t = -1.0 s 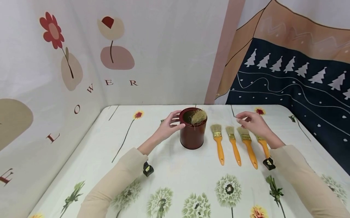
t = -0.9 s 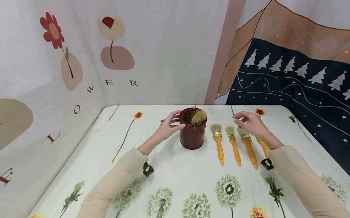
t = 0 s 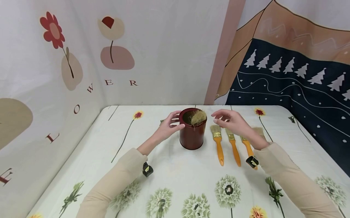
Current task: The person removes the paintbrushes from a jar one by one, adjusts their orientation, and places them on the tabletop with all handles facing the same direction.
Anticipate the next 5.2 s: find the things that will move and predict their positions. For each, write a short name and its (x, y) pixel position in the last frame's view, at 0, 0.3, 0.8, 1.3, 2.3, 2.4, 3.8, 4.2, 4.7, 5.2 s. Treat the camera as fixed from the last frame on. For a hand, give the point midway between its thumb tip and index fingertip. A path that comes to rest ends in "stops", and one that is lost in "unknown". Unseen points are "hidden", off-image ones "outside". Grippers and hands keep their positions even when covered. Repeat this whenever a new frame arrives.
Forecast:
wide orange-handled paintbrush: (198, 118) (198, 118) (198, 118) (195, 120) (200, 116) (201, 115) (218, 99) (228, 94) (239, 100) (248, 108)
right hand: (209, 118) (203, 116) (195, 115) (195, 117) (208, 103) (209, 101) (235, 82) (248, 78) (255, 84) (258, 92)

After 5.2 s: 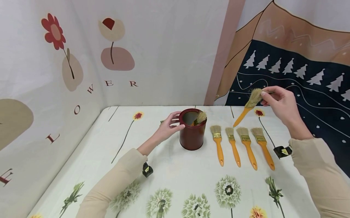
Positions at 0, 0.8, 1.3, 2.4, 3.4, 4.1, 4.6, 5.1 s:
wide orange-handled paintbrush: (247, 108) (269, 123) (278, 130) (284, 143) (279, 148) stops
right hand: (258, 93) (270, 102) (275, 107) (276, 121) (273, 126) (249, 117) (230, 118) (214, 118)

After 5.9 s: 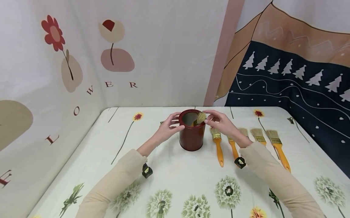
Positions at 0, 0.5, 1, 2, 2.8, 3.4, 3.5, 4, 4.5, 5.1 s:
narrow orange-handled paintbrush: (199, 120) (198, 121) (197, 122) (208, 109) (227, 98) (238, 106) (239, 107) (255, 116) (273, 123) (288, 132)
right hand: (200, 116) (198, 117) (196, 119) (214, 97) (235, 81) (243, 87) (245, 89) (257, 96) (272, 102) (287, 112)

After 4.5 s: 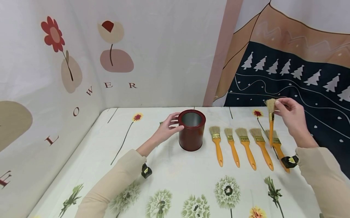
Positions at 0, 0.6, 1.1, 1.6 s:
narrow orange-handled paintbrush: (271, 122) (287, 131) (295, 140) (292, 144)
right hand: (271, 102) (285, 111) (290, 120) (286, 125)

